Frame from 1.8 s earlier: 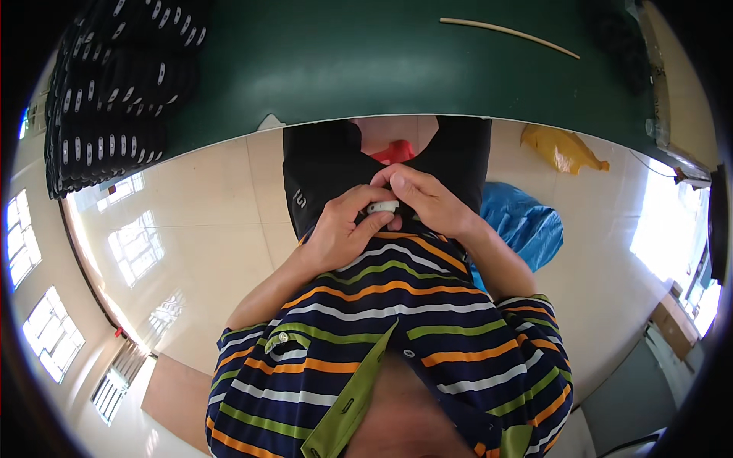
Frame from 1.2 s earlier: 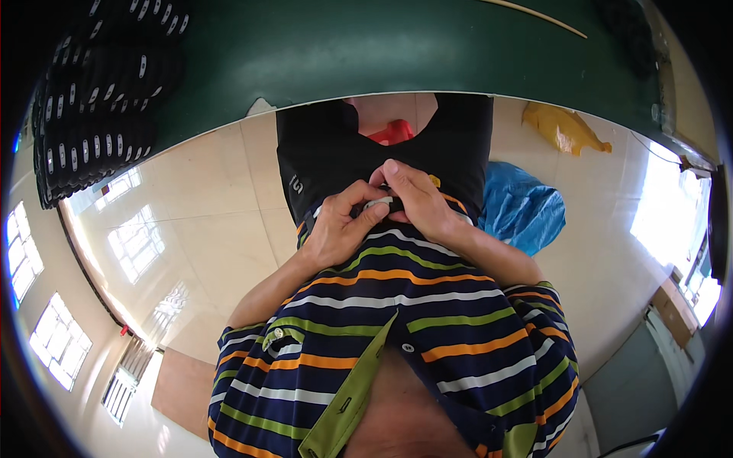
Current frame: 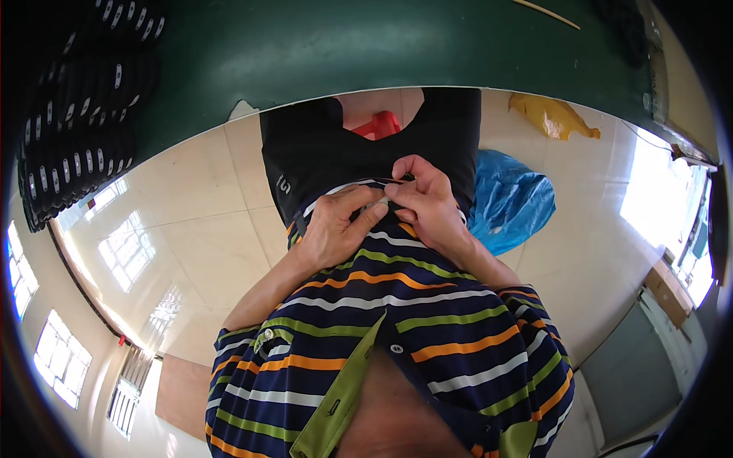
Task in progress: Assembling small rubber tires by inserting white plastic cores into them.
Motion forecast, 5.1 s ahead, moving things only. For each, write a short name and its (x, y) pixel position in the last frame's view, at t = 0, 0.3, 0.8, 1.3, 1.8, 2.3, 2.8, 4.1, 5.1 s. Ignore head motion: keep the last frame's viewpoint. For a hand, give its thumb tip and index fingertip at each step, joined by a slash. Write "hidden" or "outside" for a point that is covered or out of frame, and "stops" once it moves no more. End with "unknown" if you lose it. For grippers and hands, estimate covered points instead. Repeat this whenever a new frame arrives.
white curved plastic core: (383, 202) (379, 209) (386, 205) (390, 209) (387, 213) (392, 216) (393, 215) hidden (386, 209)
left hand: (383, 208)/(381, 197) (378, 198)/(376, 200) (384, 209)/(378, 214) (386, 213)/(381, 212) (389, 203)/(389, 185) (389, 211)/(390, 188) (390, 210)/(388, 208) (388, 217)/(383, 217) (383, 199)/(379, 204)
right hand: (390, 187)/(396, 177) (383, 196)/(388, 180) (394, 186)/(399, 182) (394, 187)/(403, 181) (388, 195)/(399, 184) (395, 190)/(409, 186) (394, 185)/(414, 185) (393, 191)/(408, 193) (398, 178)/(385, 174)

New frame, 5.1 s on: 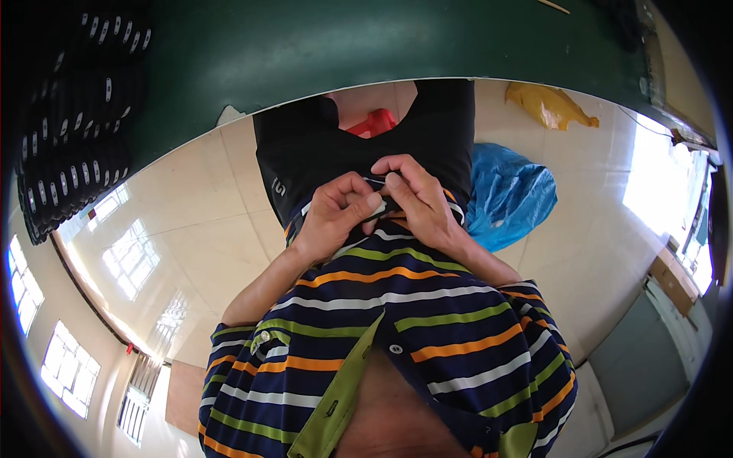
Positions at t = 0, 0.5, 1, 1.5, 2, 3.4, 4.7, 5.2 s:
black rubber tire: (386, 208) (381, 206) (383, 181) (363, 97) (356, 87) (360, 45) hidden (358, 45)
white curved plastic core: (379, 207) (375, 206) (384, 182) (361, 107) (353, 99) (384, 43) hidden (376, 42)
left hand: (376, 197)/(372, 202) (375, 191)/(373, 199) (373, 188)/(382, 184) (352, 124)/(360, 112) (344, 118)/(350, 108) (349, 55)/(347, 30) outside outside
right hand: (390, 175)/(377, 172) (383, 174)/(374, 174) (394, 131)/(380, 135) (365, 115)/(368, 113) (367, 101)/(368, 111) (385, 59)/(384, 27) (332, 8)/(335, 9) outside/(334, 11)

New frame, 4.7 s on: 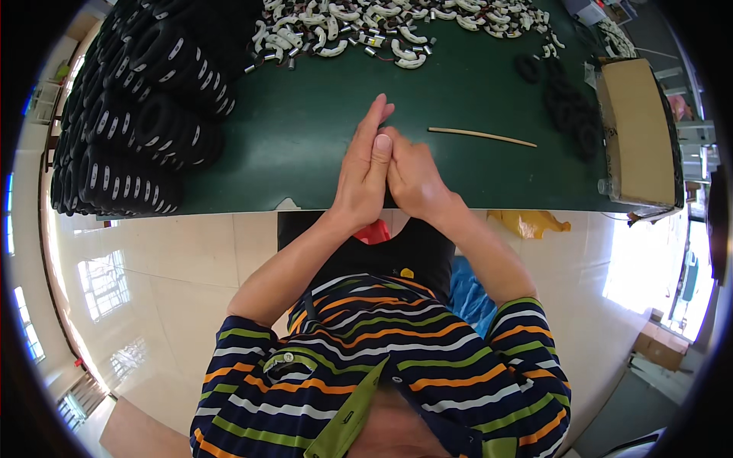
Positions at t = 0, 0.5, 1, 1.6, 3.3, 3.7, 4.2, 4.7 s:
black rubber tire: hidden (389, 179) (389, 187) (385, 195) (373, 175) (385, 174) (389, 187) (388, 184)
white curved plastic core: hidden (401, 179) (392, 190) hidden (381, 162) (391, 176) (395, 190) (391, 184)
left hand: (383, 136)/(379, 98) (374, 126)/(372, 98) (380, 124)/(382, 98) (380, 124)/(378, 98) (382, 189)/(372, 164) (358, 152)/(358, 140) (376, 145)/(374, 158) (381, 146)/(376, 163)
right hand: (378, 148)/(378, 147) (390, 140)/(378, 149) (386, 152)/(379, 149) (388, 152)/(384, 147) (381, 168)/(390, 164) (400, 176)/(398, 164) (390, 139)/(387, 151) (386, 141)/(380, 139)

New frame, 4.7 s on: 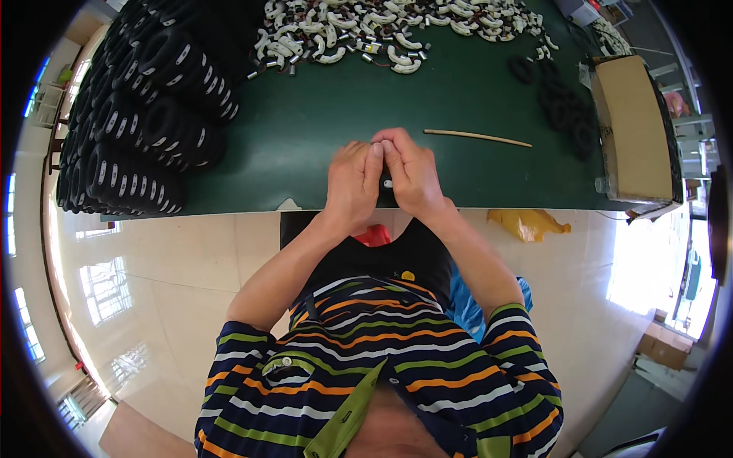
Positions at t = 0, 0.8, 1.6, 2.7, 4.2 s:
black rubber tire: (386, 183) (383, 160) (385, 170) (302, 139) (154, 115)
white curved plastic core: (388, 183) (391, 150) (387, 167) (312, 140) hidden
left hand: (378, 146)/(374, 163) (382, 156)/(378, 145) (376, 173)/(378, 158) (290, 148)/(286, 137) (269, 152)/(272, 150)
right hand: (383, 141)/(377, 140) (390, 156)/(390, 146) (392, 180)/(393, 159) (323, 152)/(315, 131) (432, 97)/(431, 87)

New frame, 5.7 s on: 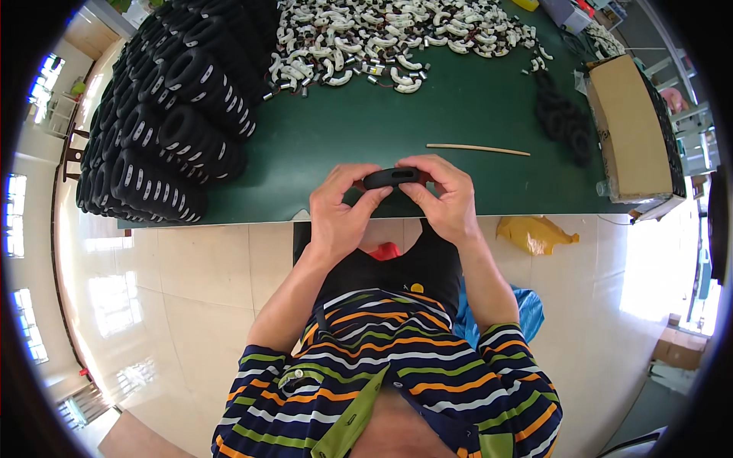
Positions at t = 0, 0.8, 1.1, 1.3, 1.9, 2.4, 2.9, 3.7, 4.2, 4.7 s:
black rubber tire: (391, 177) (372, 178) (371, 177) (370, 178) (368, 178) (367, 178) (369, 183) (346, 183) (356, 179) (359, 178)
white curved plastic core: (408, 88) (408, 88) (405, 85) (407, 94) (397, 150) (387, 144) (397, 147) hidden hidden hidden
left hand: (383, 190)/(376, 170) (374, 185)/(371, 169) (372, 183)/(368, 167) (373, 185)/(369, 167) (371, 185)/(367, 169) (370, 184)/(365, 168) (372, 188)/(369, 172) (351, 187)/(347, 173) (360, 180)/(356, 168) (364, 183)/(360, 169)
right hand: (405, 188)/(402, 165) (432, 101)/(426, 90) (410, 96)/(410, 85) (411, 98)/(412, 89) (417, 157)/(412, 143) (396, 153)/(394, 140) (404, 148)/(398, 155) (386, 165)/(382, 153) (384, 174)/(382, 161) (386, 171)/(380, 161)

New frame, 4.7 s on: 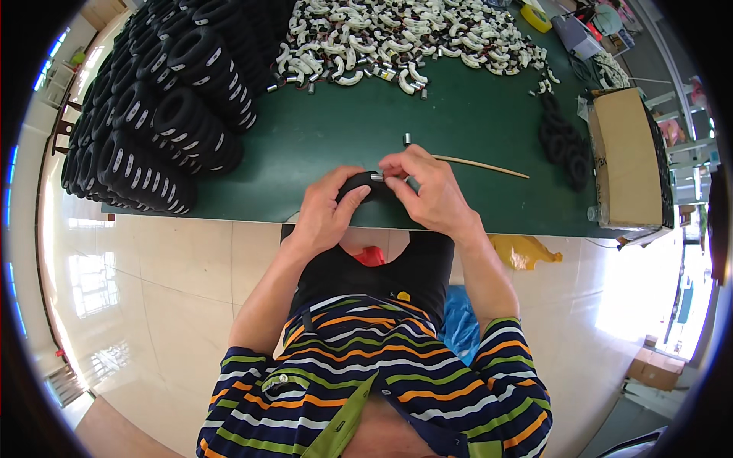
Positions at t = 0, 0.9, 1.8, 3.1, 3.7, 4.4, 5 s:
black rubber tire: (361, 185) (368, 191) (357, 265) (346, 318) (351, 321) stops
white curved plastic core: hidden (394, 170) (375, 231) (360, 302) stops
thin wooden stick: (476, 164) (476, 164) (427, 251) (401, 314) stops
left hand: (365, 190)/(361, 176) (368, 193)/(364, 182) (368, 271)/(374, 257) (351, 324)/(350, 321) stops
right hand: (389, 180)/(384, 170) (387, 176)/(386, 165) (404, 256)/(401, 247) (370, 321)/(377, 319) (373, 325)/(378, 321) (368, 328)/(375, 325) (376, 327)/(372, 323)

